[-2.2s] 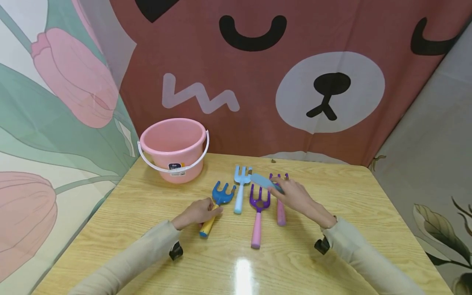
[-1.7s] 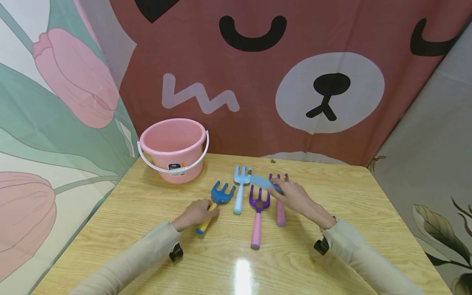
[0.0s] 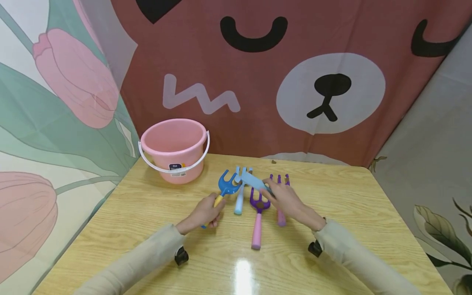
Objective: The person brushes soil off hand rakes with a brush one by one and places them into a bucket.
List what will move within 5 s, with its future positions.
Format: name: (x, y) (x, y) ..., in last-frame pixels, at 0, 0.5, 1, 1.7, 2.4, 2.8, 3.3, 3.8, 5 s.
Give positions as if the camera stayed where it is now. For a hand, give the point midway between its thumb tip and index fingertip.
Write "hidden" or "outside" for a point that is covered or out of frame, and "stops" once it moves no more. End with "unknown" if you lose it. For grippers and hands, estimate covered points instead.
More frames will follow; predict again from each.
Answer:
light blue brush: (260, 185) (250, 185) (257, 180) (260, 181) (256, 181) (258, 178) stops

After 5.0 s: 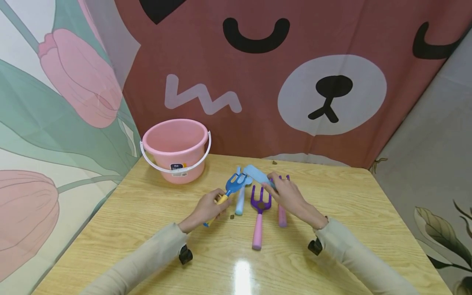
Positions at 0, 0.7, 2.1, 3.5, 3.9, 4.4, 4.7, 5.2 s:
light blue brush: (263, 178) (261, 179) (248, 186) (249, 183) (256, 182) (251, 185) (257, 182) (251, 184)
right hand: (267, 182) (266, 184) (252, 188) (254, 185) (260, 184) (252, 186) (260, 184) (254, 186)

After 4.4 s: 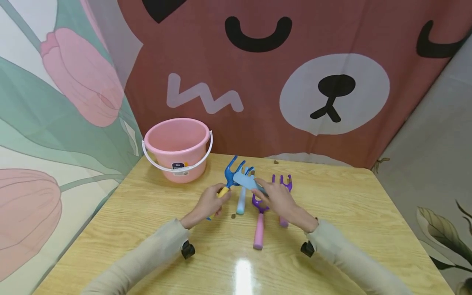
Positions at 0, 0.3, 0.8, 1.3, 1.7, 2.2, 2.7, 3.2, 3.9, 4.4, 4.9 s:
right hand: (254, 186) (262, 183) (255, 185) (255, 183) (262, 185) (256, 186) (259, 183) (262, 183) (264, 186) stops

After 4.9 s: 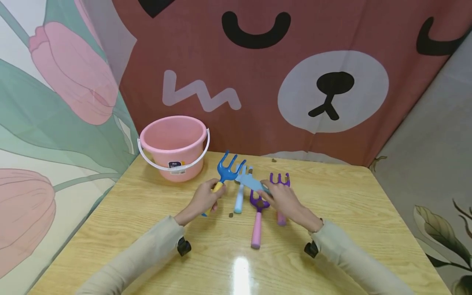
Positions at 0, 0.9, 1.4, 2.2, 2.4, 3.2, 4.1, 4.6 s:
blue rake with yellow handle: (220, 183) (218, 180) (217, 174) (205, 155) (202, 150) (188, 138) (172, 136) (173, 135)
left hand: (228, 189) (225, 185) (219, 174) (209, 157) (205, 154) (193, 140) (173, 138) (174, 138)

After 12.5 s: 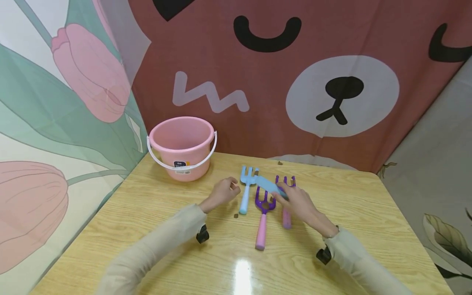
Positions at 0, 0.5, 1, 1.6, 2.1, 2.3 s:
left hand: (240, 186) (246, 191) (248, 194) (250, 198) (248, 196) (248, 194)

